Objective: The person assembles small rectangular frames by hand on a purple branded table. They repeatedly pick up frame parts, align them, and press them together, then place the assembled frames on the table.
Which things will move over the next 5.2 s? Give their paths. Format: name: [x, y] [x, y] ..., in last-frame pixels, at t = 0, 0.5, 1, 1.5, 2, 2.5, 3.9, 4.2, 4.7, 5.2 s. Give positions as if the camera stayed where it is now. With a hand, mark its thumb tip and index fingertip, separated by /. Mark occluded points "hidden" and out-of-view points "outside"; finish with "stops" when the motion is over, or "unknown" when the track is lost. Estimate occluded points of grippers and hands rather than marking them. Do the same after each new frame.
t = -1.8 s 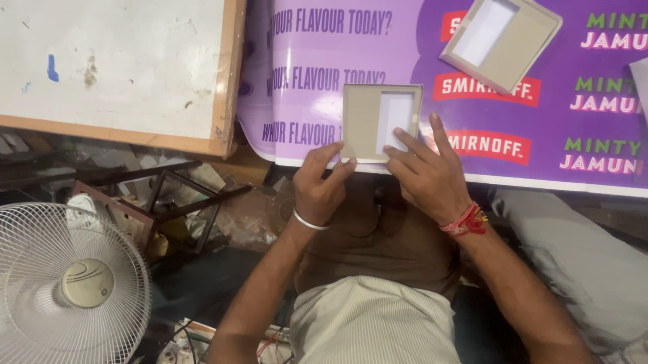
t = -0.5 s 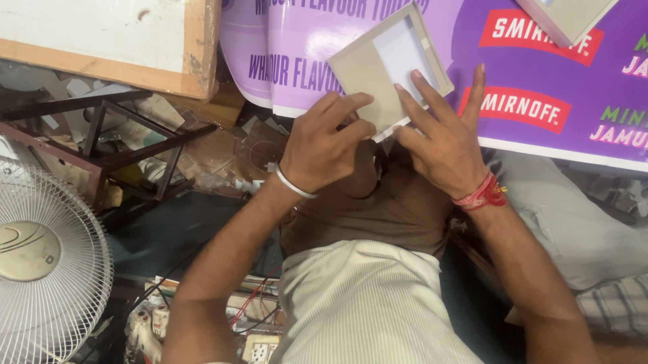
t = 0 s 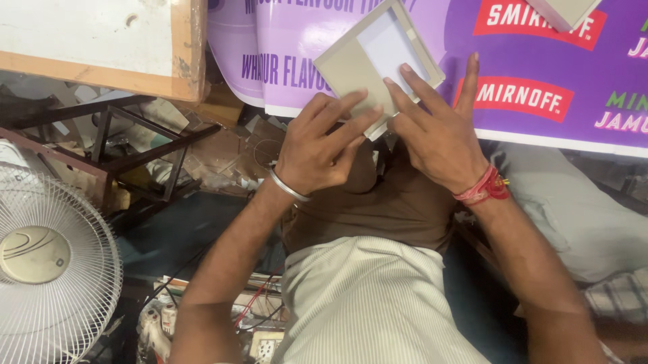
beige cardboard frame with white window: [379, 67] [379, 69] [378, 53] [372, 62] [372, 63] [395, 73] [426, 109] [427, 108] [430, 66] [422, 80]
left hand: [355, 139]/[375, 112] [362, 136]/[365, 125] [359, 109]/[366, 99] [339, 122]/[329, 108] [342, 126]/[330, 110] [327, 104]/[330, 77] [428, 136]/[413, 60] [420, 120]/[398, 57] [394, 114]/[370, 66] [400, 72]/[411, 10]
right hand: [400, 121]/[398, 125] [406, 118]/[400, 126] [398, 106]/[396, 110] [376, 120]/[382, 99] [375, 118]/[379, 106] [366, 131]/[371, 104] [413, 150]/[433, 86] [419, 139]/[434, 80] [403, 156]/[425, 107] [427, 129]/[422, 34]

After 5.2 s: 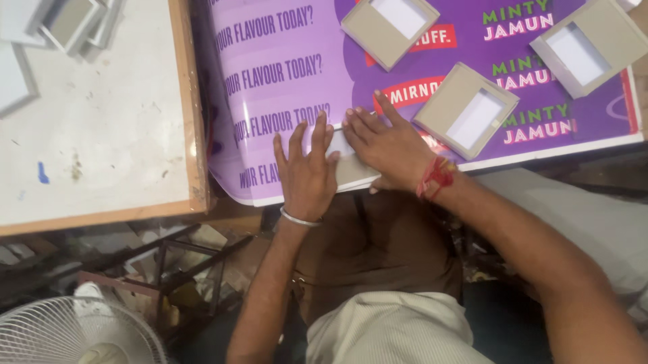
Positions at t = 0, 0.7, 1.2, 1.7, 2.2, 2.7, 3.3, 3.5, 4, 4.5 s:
beige cardboard frame with white window: [356, 155] [351, 156] [340, 161] [350, 158] [346, 149] [349, 159] [344, 152] [347, 154] stops
left hand: [337, 154]/[325, 116] [353, 144]/[304, 118] [330, 163]/[287, 134] [356, 161]/[326, 123] [305, 134]/[277, 100] [334, 83]/[312, 52] [323, 148]/[296, 117] [325, 153]/[313, 124] [319, 150]/[315, 155] [319, 171]/[316, 175]
right hand: [381, 189]/[348, 126] [352, 180]/[360, 119] [365, 162]/[377, 120] [356, 166]/[372, 117] [362, 147]/[371, 94] [325, 178]/[332, 101] [321, 158]/[333, 96] [320, 153]/[327, 98] [331, 144]/[320, 109] [329, 142]/[318, 107]

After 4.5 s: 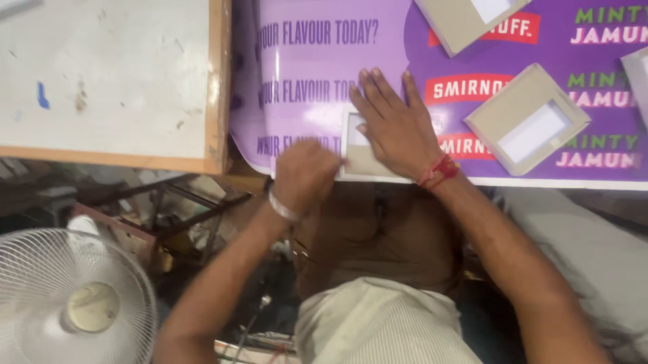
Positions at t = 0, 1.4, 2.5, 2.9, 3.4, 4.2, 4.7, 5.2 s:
beige cardboard frame with white window: [376, 145] [369, 142] [365, 130] [395, 150] [403, 150] [409, 146] [400, 149] [399, 165]
left hand: [345, 156]/[341, 160] [337, 137]/[310, 108] [327, 138]/[316, 111] [346, 148]/[350, 133] [349, 146]/[335, 125] [358, 135]/[345, 118] [361, 153]/[347, 145] [406, 200]/[384, 139]
right hand: [358, 123]/[351, 81] [360, 205]/[388, 159] [348, 183]/[368, 120] [367, 191]/[398, 139] [377, 176]/[397, 148] [379, 170]/[402, 145] [404, 155]/[385, 148] [415, 165]/[390, 142]

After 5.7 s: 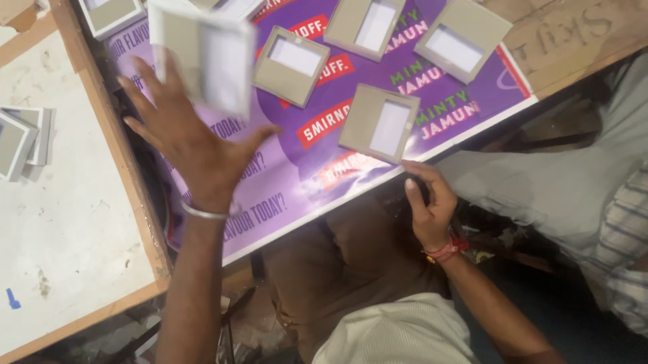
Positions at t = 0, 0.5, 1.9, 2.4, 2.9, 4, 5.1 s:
beige cardboard frame with white window: [380, 123] [329, 153] [327, 166] [328, 162] [327, 162] [337, 201] [319, 191]
left hand: [281, 127]/[168, 63] [332, 188]/[286, 161] [290, 151]/[278, 151] [295, 149]/[281, 156] [306, 182]/[296, 185] [333, 199]/[292, 175] [294, 195]/[286, 178]
right hand: [410, 180]/[409, 167] [345, 186]/[364, 136] [332, 206]/[340, 138] [333, 202]/[342, 140] [331, 201]/[341, 135] [333, 176]/[334, 165] [340, 167]/[317, 158]

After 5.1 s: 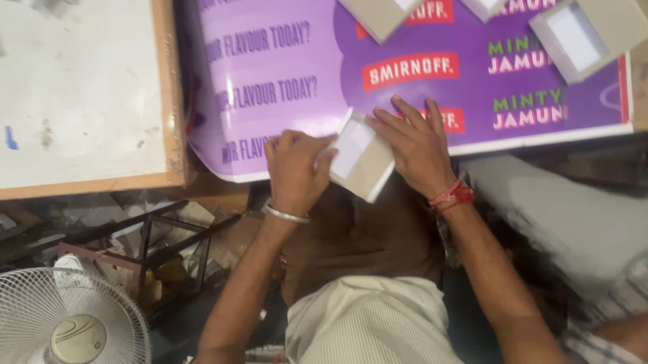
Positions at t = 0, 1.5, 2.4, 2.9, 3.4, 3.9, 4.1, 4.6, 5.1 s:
beige cardboard frame with white window: [361, 157] [358, 155] [363, 154] [364, 143] [359, 146] [350, 141] [348, 144] [344, 145] [339, 147]
left hand: [335, 152]/[332, 131] [329, 147]/[322, 124] [372, 171]/[364, 116] [333, 140]/[317, 111] [340, 141]/[341, 106] [336, 112]/[323, 110] [367, 107]/[355, 100] [368, 104]/[353, 99] [315, 141]/[301, 93]
right hand: [390, 139]/[371, 121] [354, 193]/[355, 134] [351, 183]/[357, 170] [370, 163]/[386, 129] [368, 186]/[342, 102] [363, 182]/[355, 149] [363, 182]/[355, 154] [360, 181]/[354, 156] [356, 181]/[346, 158]

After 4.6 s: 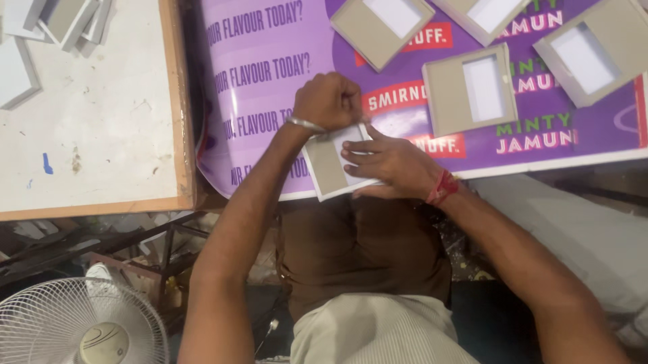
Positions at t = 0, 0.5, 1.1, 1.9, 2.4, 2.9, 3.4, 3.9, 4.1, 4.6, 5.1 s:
beige cardboard frame with white window: [470, 90] [470, 90] [458, 89] [375, 159] [370, 160] [370, 163] [362, 166] [372, 150] [366, 149] [370, 150] [372, 146]
left hand: [365, 118]/[350, 114] [310, 157]/[296, 112] [366, 105]/[361, 15] [370, 127]/[363, 120] [379, 171]/[340, 128] [386, 165]/[368, 124] [370, 182]/[344, 159] [348, 139]/[344, 120] [345, 130]/[353, 110] [381, 166]/[355, 128] [379, 163]/[364, 117]
right hand: [358, 195]/[350, 171] [354, 195]/[343, 172] [461, 123]/[504, 94] [401, 134]/[399, 127] [388, 138]/[389, 118] [394, 155]/[385, 122] [381, 162]/[409, 129] [370, 223]/[376, 194] [383, 197]/[379, 123] [392, 188]/[374, 122] [396, 175]/[377, 121]

